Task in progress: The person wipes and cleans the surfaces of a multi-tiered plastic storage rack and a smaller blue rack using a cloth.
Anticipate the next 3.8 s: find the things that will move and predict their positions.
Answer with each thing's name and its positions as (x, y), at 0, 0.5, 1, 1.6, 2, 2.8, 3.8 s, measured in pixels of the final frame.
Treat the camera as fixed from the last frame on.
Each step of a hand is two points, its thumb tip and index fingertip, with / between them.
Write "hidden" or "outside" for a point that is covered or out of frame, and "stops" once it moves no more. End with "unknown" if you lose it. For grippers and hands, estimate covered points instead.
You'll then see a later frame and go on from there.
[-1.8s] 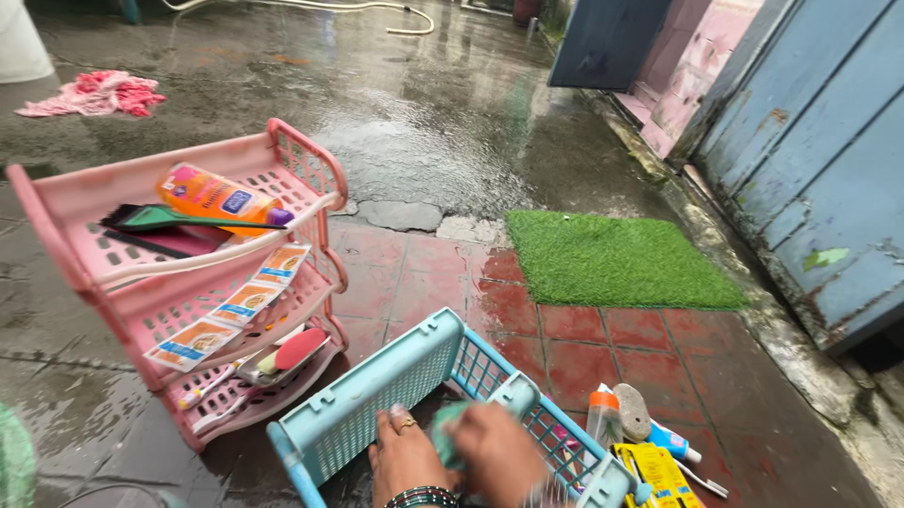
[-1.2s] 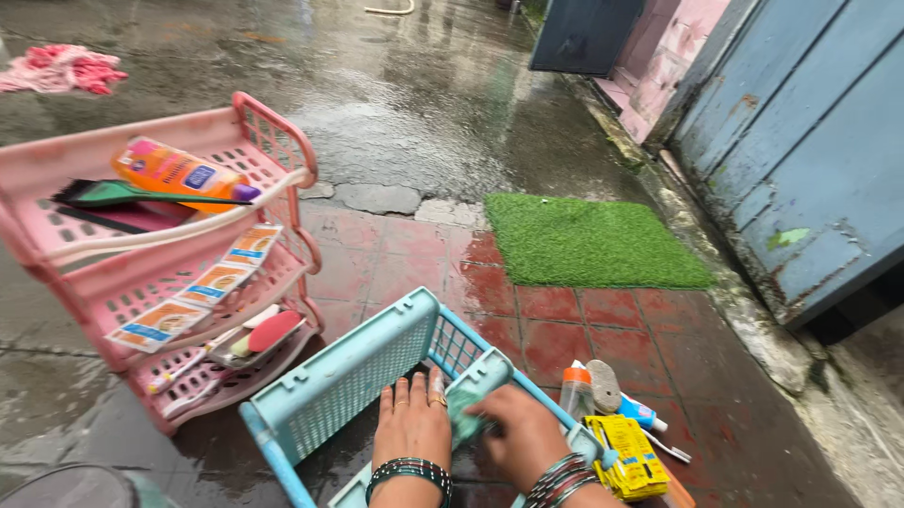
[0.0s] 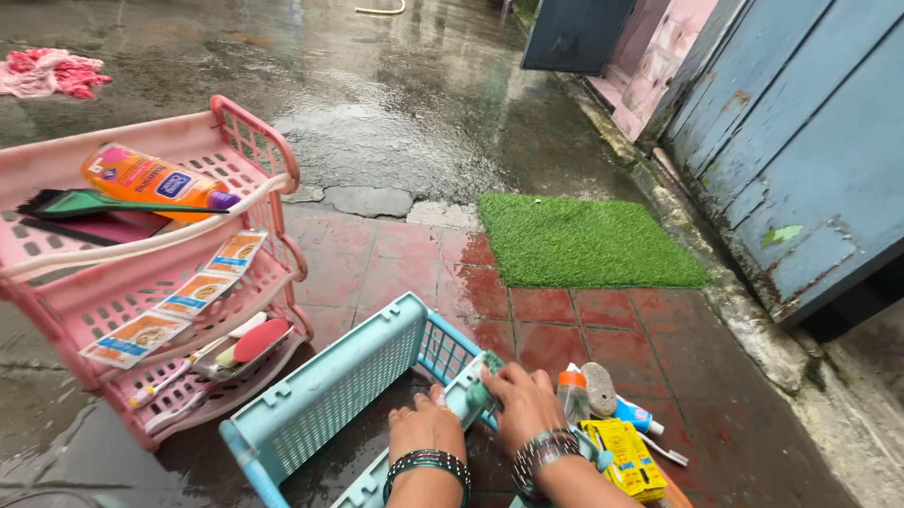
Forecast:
blue plastic tiered rack: (417, 444) (422, 444) (423, 434) stops
green scrubbing cloth: (487, 373) (503, 404) (488, 415) (507, 402) (431, 431) (457, 406) (408, 431)
left hand: (440, 416)/(429, 384) (440, 416)/(430, 385) (443, 411)/(436, 390) (439, 410)/(440, 387) (391, 436)/(385, 443) (388, 437)/(381, 451) (352, 486)/(352, 477)
right hand: (500, 414)/(478, 371) (525, 424)/(501, 397) (494, 428)/(496, 409) (521, 412)/(516, 389) (457, 441)/(433, 417) (485, 426)/(457, 391) (439, 457)/(402, 422)

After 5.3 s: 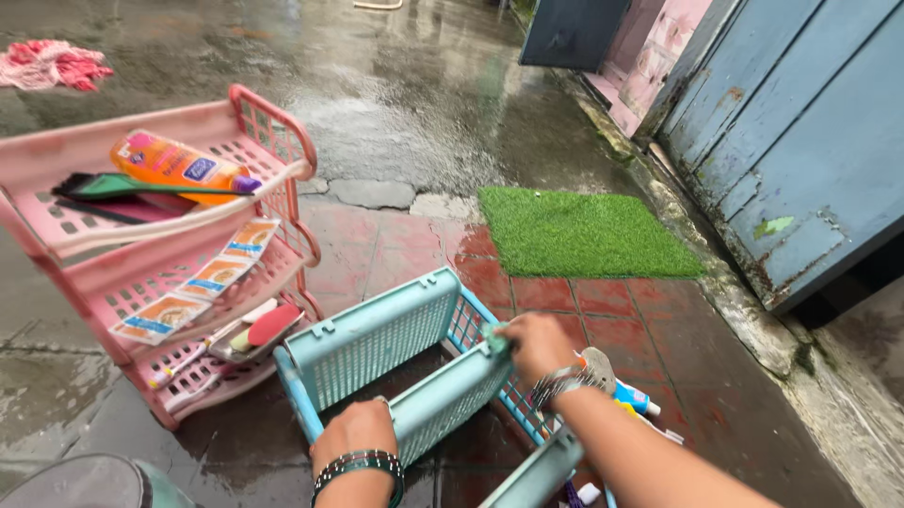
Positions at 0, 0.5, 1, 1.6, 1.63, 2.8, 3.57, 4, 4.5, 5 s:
blue plastic tiered rack: (445, 402) (431, 412) (435, 407) (443, 402) (444, 401) (444, 396) (442, 395) (441, 405) (437, 397) (447, 363)
green scrubbing cloth: (496, 339) (437, 367) (402, 403) (347, 453) (348, 452) (363, 468) (376, 484) (502, 367) (454, 379) (533, 352)
left hand: (369, 411)/(375, 416) (335, 389)/(313, 374) (333, 442)/(331, 409) (341, 432)/(338, 394) (343, 434)/(337, 395) (343, 414)/(333, 403) (340, 397)/(333, 410) (413, 398)/(389, 380) (410, 392)/(410, 392) (444, 367)/(444, 362)
right hand: (517, 340)/(500, 329) (457, 369)/(437, 352) (420, 410)/(396, 391) (379, 441)/(348, 424) (379, 440)/(348, 424) (385, 456)/(370, 421) (399, 480)/(379, 473) (508, 380)/(501, 354) (473, 398)/(452, 371) (544, 348)/(546, 320)

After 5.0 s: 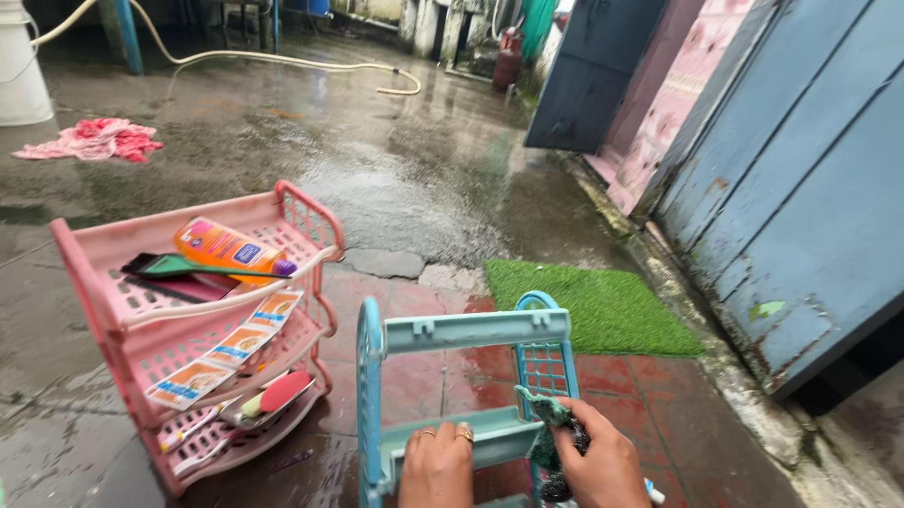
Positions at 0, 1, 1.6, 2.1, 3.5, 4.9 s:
blue plastic tiered rack: (463, 435) (494, 417) (486, 414) (481, 407) (482, 432) (482, 433)
green scrubbing cloth: (548, 429) (602, 371) (621, 371) (563, 348) (570, 369) (526, 394)
left hand: (460, 439)/(460, 434) (508, 361)/(508, 362) (478, 332)/(483, 317) (475, 349)/(505, 318) (478, 356)/(504, 332) (495, 361)/(511, 344)
right hand: (558, 425)/(560, 397) (620, 373)/(609, 347) (632, 374)/(637, 357) (570, 376)/(567, 327) (581, 402)/(575, 356) (537, 407)/(540, 360)

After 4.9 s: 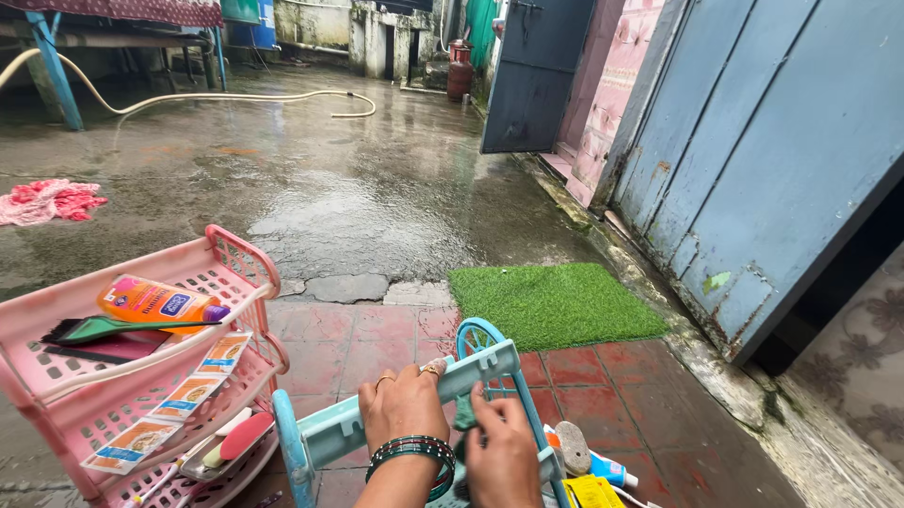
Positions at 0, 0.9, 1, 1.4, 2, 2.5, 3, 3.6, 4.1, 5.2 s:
green scrubbing cloth: (468, 413) (461, 414) (465, 405) (492, 400) (528, 380) (490, 387) (518, 397) (531, 391) (446, 403) (514, 390)
left hand: (426, 387)/(443, 367) (433, 398)/(448, 372) (431, 397)/(445, 371) (422, 401)/(444, 370) (413, 410)/(436, 374) (419, 412)/(437, 372) (411, 400)/(435, 369) (426, 391)/(443, 368) (432, 394)/(434, 374) (421, 385)/(435, 376)
right hand: (480, 425)/(478, 377) (474, 439)/(473, 377) (473, 439)/(471, 379) (507, 426)/(496, 372) (536, 405)/(527, 365) (502, 408)/(495, 362) (532, 420)/(518, 381) (540, 406)/(532, 379) (461, 438)/(452, 382) (527, 410)/(507, 370)

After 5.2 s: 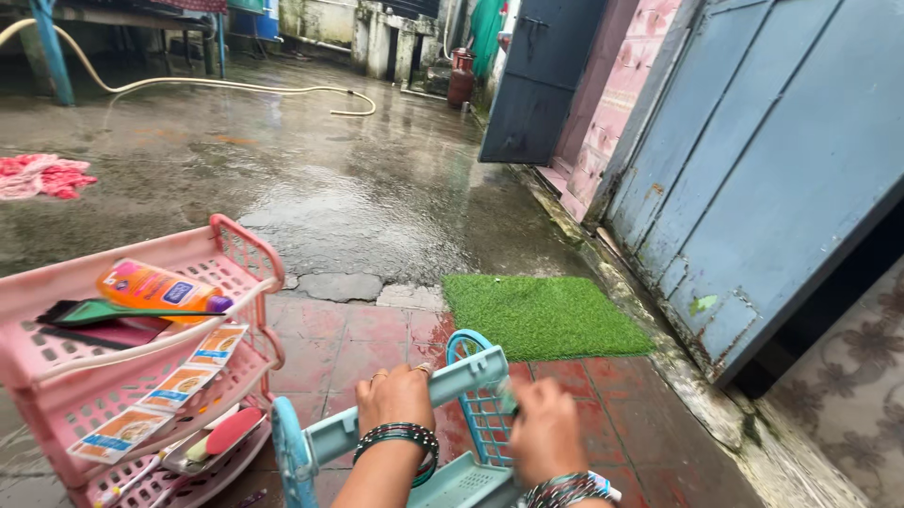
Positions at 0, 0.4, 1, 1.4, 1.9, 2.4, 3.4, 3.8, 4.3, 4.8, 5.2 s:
blue plastic tiered rack: (412, 463) (402, 467) (415, 469) (419, 470) (419, 472) (411, 471) (410, 469) (424, 465) (422, 467) (429, 454) (429, 445)
green scrubbing cloth: (507, 399) (447, 385) (381, 440) (375, 450) (373, 473) (401, 439) (349, 464) (352, 464) (359, 457) (410, 408) (450, 409)
left hand: (417, 389)/(431, 381) (397, 417)/(410, 396) (329, 459)/(350, 408) (332, 461)/(347, 402) (354, 420)/(360, 422) (333, 359)/(370, 415) (302, 348)/(378, 417) (316, 341)/(385, 406) (305, 346)/(380, 407) (313, 346)/(374, 375) (314, 345)/(362, 367)
right hand: (518, 420)/(501, 379) (467, 389)/(442, 365) (407, 461)/(383, 408) (396, 476)/(373, 415) (383, 453)/(393, 409) (404, 442)/(407, 406) (373, 499)/(350, 443) (373, 484)/(342, 433) (379, 489)/(353, 437) (436, 443)/(410, 407) (465, 425)/(442, 385)

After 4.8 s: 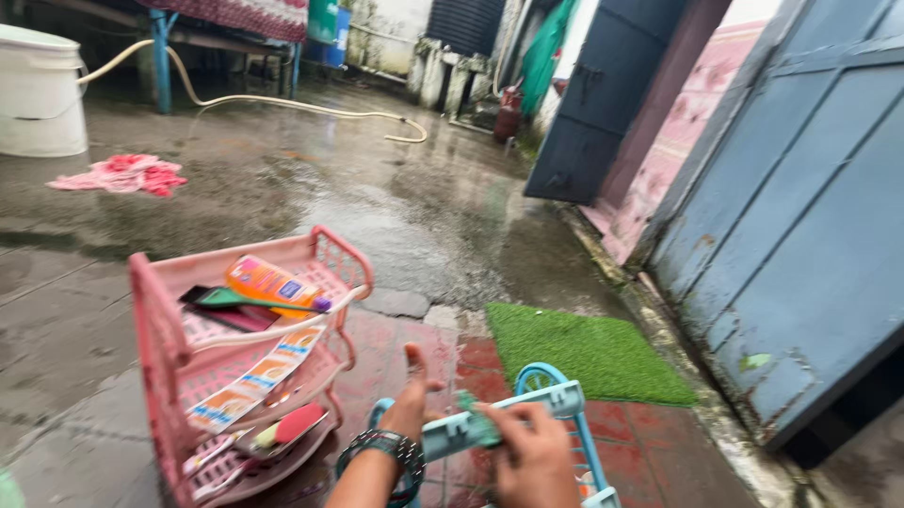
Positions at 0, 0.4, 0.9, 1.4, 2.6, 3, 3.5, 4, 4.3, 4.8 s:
blue plastic tiered rack: (494, 466) (495, 458) (500, 467) (494, 470) (492, 465) (503, 460) (501, 466) (529, 468) (531, 469) (523, 451)
green scrubbing cloth: (479, 421) (512, 427) (534, 433) (440, 457) (555, 398) (453, 409) (468, 412) (545, 403) (497, 390) (603, 391)
left hand: (403, 351)/(442, 386) (406, 350)/(432, 377) (417, 347)/(444, 377) (440, 348)/(454, 379) (450, 423)/(456, 388) (459, 438)/(432, 360) (469, 427)/(457, 353) (486, 419)/(490, 368) (486, 422)/(481, 386) (493, 410)/(487, 365)
right hand: (500, 457)/(480, 419) (524, 445)/(506, 403) (529, 450)/(518, 408) (455, 494)/(426, 459) (569, 409)/(552, 372) (478, 431)/(458, 395) (485, 423)/(465, 387) (562, 425)/(544, 376) (520, 421)/(507, 374) (618, 405)/(607, 380)

